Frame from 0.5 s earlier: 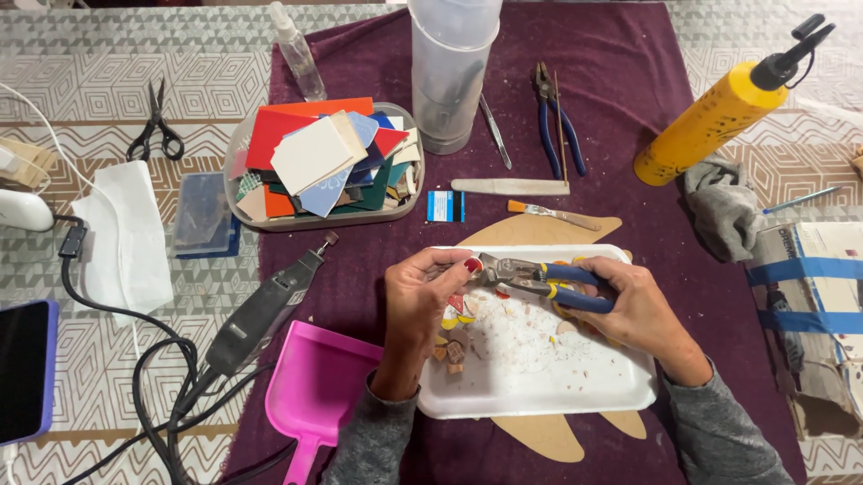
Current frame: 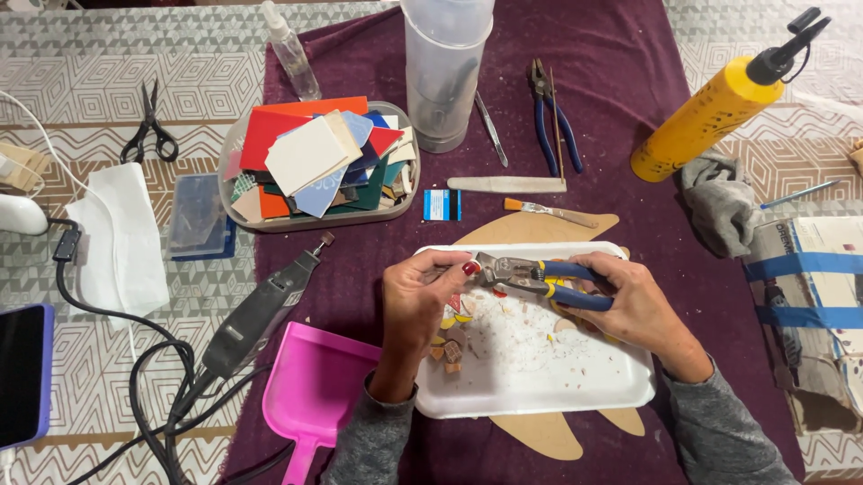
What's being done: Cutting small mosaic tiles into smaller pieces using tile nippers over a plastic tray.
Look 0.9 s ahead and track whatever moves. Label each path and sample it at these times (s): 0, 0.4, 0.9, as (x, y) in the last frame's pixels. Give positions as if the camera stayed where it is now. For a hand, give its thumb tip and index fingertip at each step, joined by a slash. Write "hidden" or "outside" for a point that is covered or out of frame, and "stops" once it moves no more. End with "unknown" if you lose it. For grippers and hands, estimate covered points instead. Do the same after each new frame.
blue and yellow tile nippers: (538, 278) (540, 274) (551, 261)
small red tile piece: (472, 268) (467, 261) (456, 251)
left hand: (476, 264)/(472, 255) (467, 259)/(466, 253) (444, 254)/(452, 236)

